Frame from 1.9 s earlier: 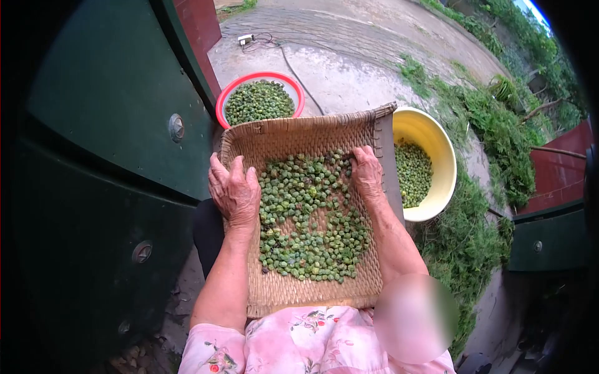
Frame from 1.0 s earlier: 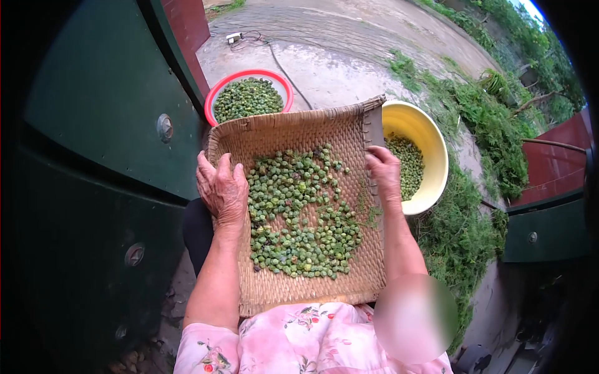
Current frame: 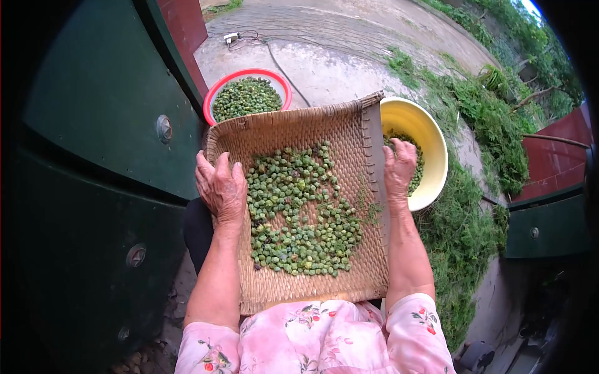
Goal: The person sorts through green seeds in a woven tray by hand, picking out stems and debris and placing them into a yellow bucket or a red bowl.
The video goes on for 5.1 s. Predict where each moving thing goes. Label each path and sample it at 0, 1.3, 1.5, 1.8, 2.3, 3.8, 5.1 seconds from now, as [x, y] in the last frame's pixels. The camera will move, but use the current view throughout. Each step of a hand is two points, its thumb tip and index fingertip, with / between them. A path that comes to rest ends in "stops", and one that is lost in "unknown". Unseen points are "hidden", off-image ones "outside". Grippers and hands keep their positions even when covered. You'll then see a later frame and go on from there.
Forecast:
right hand: [385, 150]/[388, 142] [319, 157]/[318, 146] [319, 156]/[318, 145] [359, 146]/[361, 136] [353, 160]/[354, 149] [309, 195]/[311, 193] [429, 168]/[409, 171]

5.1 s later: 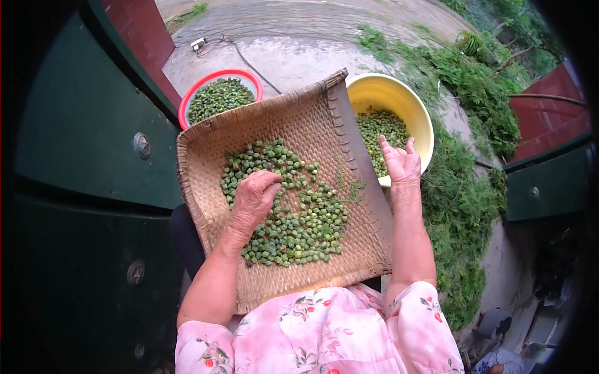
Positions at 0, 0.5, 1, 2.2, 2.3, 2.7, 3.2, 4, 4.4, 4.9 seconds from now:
right hand: [408, 138]/[389, 145] [313, 168]/[314, 158] [334, 157]/[334, 150] [386, 142]/[387, 128] [369, 150]/[367, 136] [324, 175]/[320, 168] [318, 179]/[320, 176] [315, 161]/[314, 156] [308, 162]/[308, 156] [300, 165]/[302, 162]

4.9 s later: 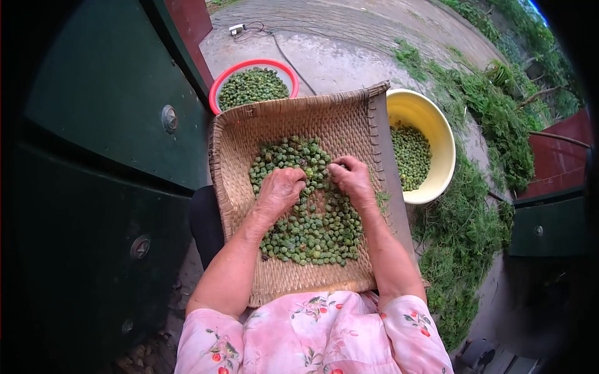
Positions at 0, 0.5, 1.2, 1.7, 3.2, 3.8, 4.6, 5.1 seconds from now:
right hand: [334, 168]/[336, 165] [335, 190]/[334, 180] [331, 187]/[334, 178] [327, 189]/[323, 181] [321, 180]/[317, 167] [349, 171]/[348, 162] [357, 167]/[355, 160] [350, 183]/[345, 177]

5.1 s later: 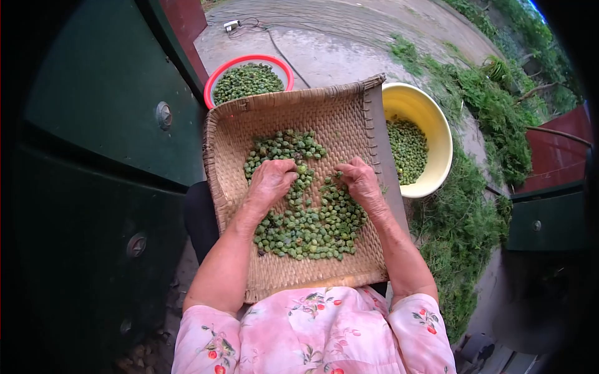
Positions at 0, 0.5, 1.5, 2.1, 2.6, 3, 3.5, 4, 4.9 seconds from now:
left hand: [295, 175]/[293, 168] [294, 174]/[293, 168] [290, 169]/[289, 164] [286, 156]/[289, 157] [265, 142]/[277, 152] [256, 143]/[264, 149] [267, 145]/[275, 152] [278, 148]/[288, 159] [275, 145]/[283, 158]
right hand: [346, 177]/[341, 170] [335, 181]/[331, 173] [308, 158]/[317, 139] [311, 159]/[317, 146] [279, 161]/[281, 151] [305, 182]/[304, 157] [335, 162]/[334, 156] [313, 162]/[312, 158] [315, 158]/[315, 153]

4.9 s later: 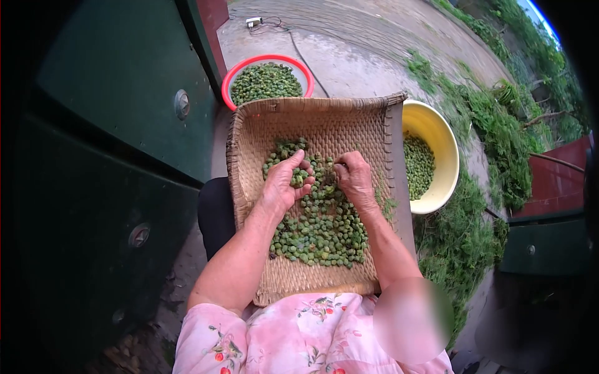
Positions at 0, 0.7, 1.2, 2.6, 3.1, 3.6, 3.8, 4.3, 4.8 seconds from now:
handful of green seeds: [299, 178] [308, 186] [311, 185] [317, 183] [330, 196] [374, 190] [420, 180] hidden hidden
left hand: [300, 150]/[307, 163] [321, 171]/[321, 171] [324, 172]/[326, 167] [308, 146]/[327, 164] [332, 165]/[345, 171] [316, 161]/[324, 163] [303, 164]/[306, 165] [310, 169]/[311, 171] [295, 159]/[300, 161]
right hand: [337, 167]/[337, 162] [333, 175]/[334, 174] [335, 166]/[334, 167] [343, 166]/[321, 168] [337, 175]/[325, 174] [393, 173]/[378, 174] [443, 176]/[423, 172] [442, 189]/[435, 186] [364, 190]/[357, 184]

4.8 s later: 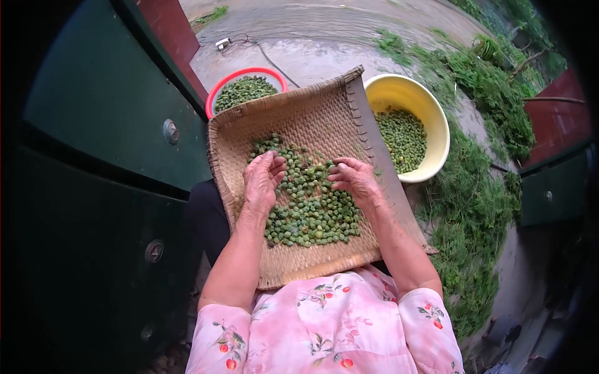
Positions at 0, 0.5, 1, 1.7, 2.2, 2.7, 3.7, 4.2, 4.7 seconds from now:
left hand: [267, 152]/[273, 153] [264, 150]/[271, 153] [275, 148]/[287, 158] [270, 148]/[284, 157] [271, 147]/[284, 156] [269, 148]/[279, 154] [261, 147]/[273, 153] [263, 146]/[276, 151] [265, 146]/[278, 152]
right hand: [339, 165]/[333, 162] [314, 172]/[312, 163] [316, 165]/[314, 159] [311, 162]/[306, 157] [300, 158]/[297, 151] [302, 142]/[303, 137] [304, 156]/[300, 151] [312, 161]/[309, 154] [304, 170]/[306, 163]

